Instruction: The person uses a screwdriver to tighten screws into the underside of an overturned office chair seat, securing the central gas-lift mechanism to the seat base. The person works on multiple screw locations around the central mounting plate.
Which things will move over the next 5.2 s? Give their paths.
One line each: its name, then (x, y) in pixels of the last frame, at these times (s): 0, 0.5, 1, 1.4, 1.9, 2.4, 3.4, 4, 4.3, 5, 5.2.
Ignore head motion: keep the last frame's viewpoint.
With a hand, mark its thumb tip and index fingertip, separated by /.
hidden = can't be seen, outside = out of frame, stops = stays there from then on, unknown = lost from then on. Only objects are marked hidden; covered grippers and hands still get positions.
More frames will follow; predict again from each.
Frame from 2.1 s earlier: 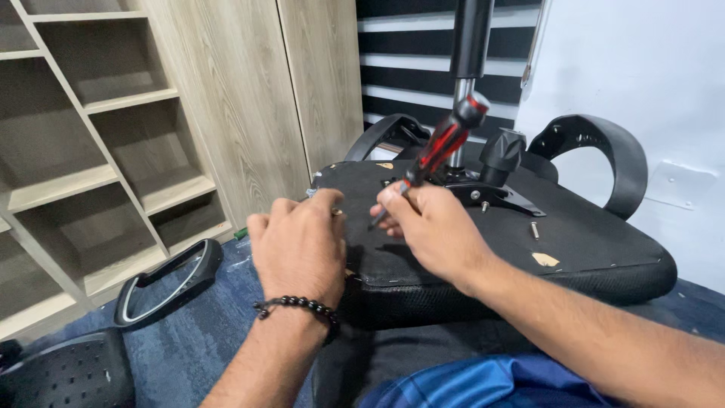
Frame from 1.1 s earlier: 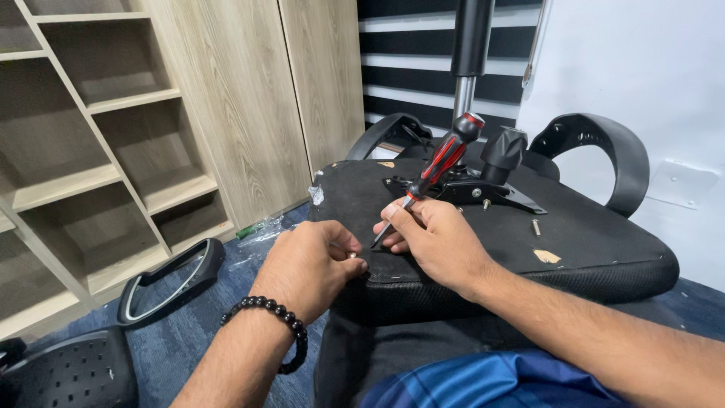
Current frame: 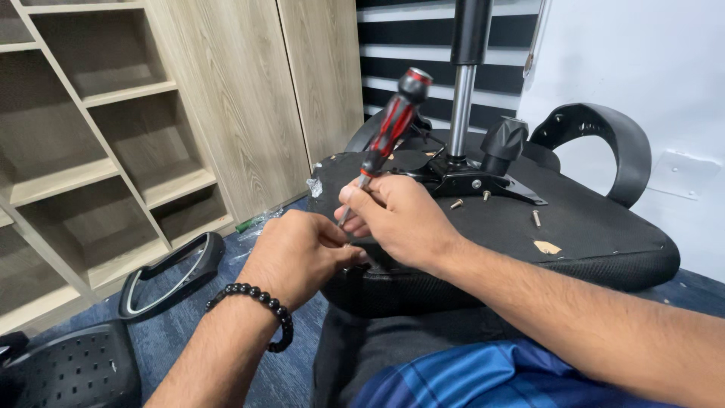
red and black screwdriver: (385, 138) (366, 135) (354, 134) (368, 140) (333, 136) (324, 136) (364, 132) (395, 140) (387, 136) (391, 176) (383, 172)
left hand: (362, 260)/(342, 253) (354, 251)/(337, 247) (357, 251)/(343, 255) (357, 253)/(353, 254) (350, 251)/(354, 254) (356, 248)/(357, 255) (351, 246)/(355, 254) (348, 247)/(354, 256) (349, 259)/(355, 259) (358, 255)/(359, 253) (358, 253)/(360, 249)
right hand: (346, 192)/(343, 210) (340, 191)/(346, 215) (339, 193)/(350, 213) (344, 199)/(357, 213) (328, 198)/(331, 211) (338, 200)/(330, 205) (354, 201)/(337, 197) (356, 203)/(348, 198) (360, 200)/(344, 202) (346, 191)/(341, 185) (349, 193)/(347, 189)

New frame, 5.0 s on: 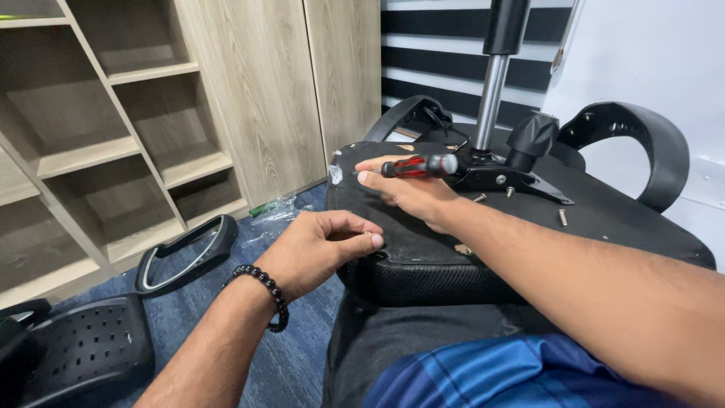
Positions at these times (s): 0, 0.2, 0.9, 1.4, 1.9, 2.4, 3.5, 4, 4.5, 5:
red and black screwdriver: (412, 168) (404, 163) (438, 112) (418, 135) (445, 129) (413, 125) (365, 118) (349, 130) (353, 124) (377, 127)
small metal screw: (370, 235) (369, 236) hidden hidden (374, 227) (364, 248) (367, 246) (365, 249) hidden hidden
left hand: (377, 244)/(377, 242) (377, 242)/(378, 239) (371, 245)/(381, 235) (375, 241)/(366, 239) (368, 240)/(371, 239) (375, 234)/(362, 235) (374, 233)/(369, 238) (380, 233)/(375, 233) (370, 244)/(377, 234) (377, 235)/(374, 223)
right hand: (367, 180)/(361, 174) (369, 182)/(367, 178) (394, 123)/(408, 179) (369, 144)/(385, 203) (386, 133)/(391, 193) (358, 148)/(373, 203) (364, 185)/(353, 179) (357, 187)/(354, 190) (363, 185)/(346, 180) (367, 188)/(367, 182)

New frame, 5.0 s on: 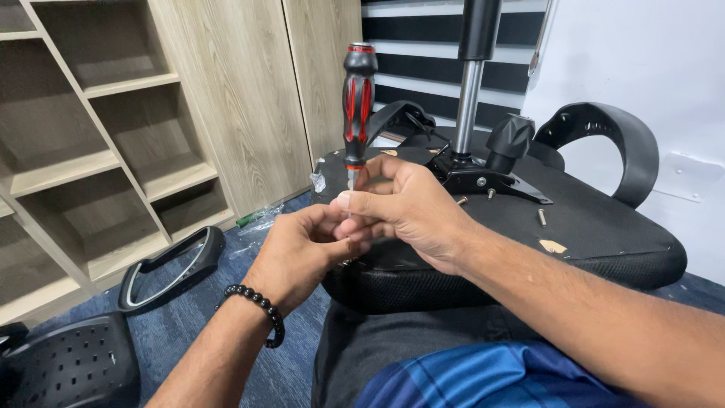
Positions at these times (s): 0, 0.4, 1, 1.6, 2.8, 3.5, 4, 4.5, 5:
red and black screwdriver: (356, 134) (340, 134) (341, 133) (356, 132) (351, 136) (340, 138) (351, 140) (360, 138) (369, 140)
left hand: (360, 241)/(358, 229) (354, 251)/(362, 235) (360, 244)/(359, 224) (362, 240)/(359, 222) (353, 251)/(355, 215) (352, 256)/(358, 220) (353, 255)/(357, 219) stops

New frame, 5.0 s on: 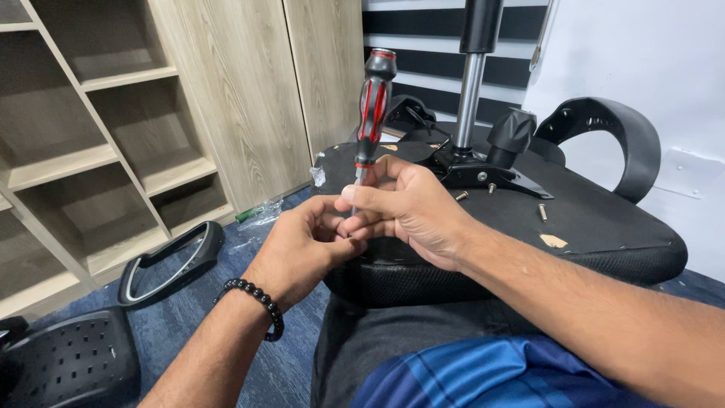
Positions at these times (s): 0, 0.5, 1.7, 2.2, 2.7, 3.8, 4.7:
red and black screwdriver: (368, 134) (348, 136) (347, 141) (361, 139) (355, 136) (363, 138) (351, 139)
left hand: (356, 247)/(351, 214) (361, 247)/(354, 226) (355, 254)/(354, 245) (361, 246)/(349, 246) (362, 239)/(358, 230) (361, 233)/(357, 238) (361, 240)/(356, 240)
right hand: (354, 188)/(355, 186) (349, 197)/(344, 193) (346, 198)/(344, 196) (358, 185)/(340, 187) (350, 185)/(346, 201) stops

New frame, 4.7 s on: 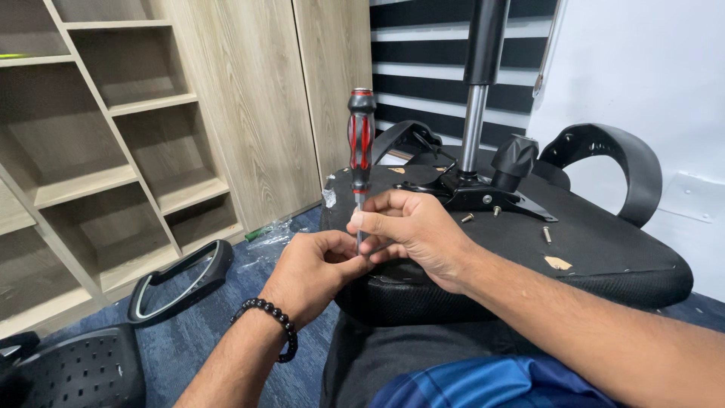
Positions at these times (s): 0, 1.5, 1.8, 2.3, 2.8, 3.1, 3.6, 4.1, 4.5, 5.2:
left hand: (369, 261)/(364, 261) (361, 274)/(362, 258) (366, 271)/(359, 261) (362, 273)/(367, 247) (363, 275)/(370, 260) (371, 269)/(364, 247) (359, 274)/(367, 243) (365, 263)/(358, 237) (366, 270)/(362, 237) (356, 275)/(359, 238)

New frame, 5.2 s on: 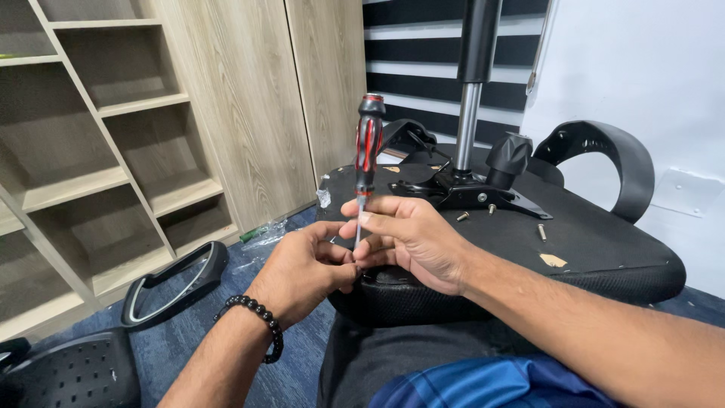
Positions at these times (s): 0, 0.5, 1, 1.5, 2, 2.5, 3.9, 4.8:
red and black screwdriver: (365, 170) (362, 173) (373, 173) (365, 169) (377, 175) (373, 174) (352, 171) (337, 172)
left hand: (351, 277)/(353, 238) (365, 270)/(357, 237) (366, 268)/(361, 259) (356, 271)/(361, 265) (362, 269)/(363, 258) (359, 266)/(362, 262) (365, 265)/(367, 262) (359, 266)/(361, 258)
right hand: (364, 214)/(345, 212) (350, 223)/(359, 227) (365, 213)/(345, 213) (360, 219)/(353, 221) (357, 221)/(363, 224) (365, 214)/(349, 220) (358, 220)/(345, 224) (522, 80)/(516, 63)

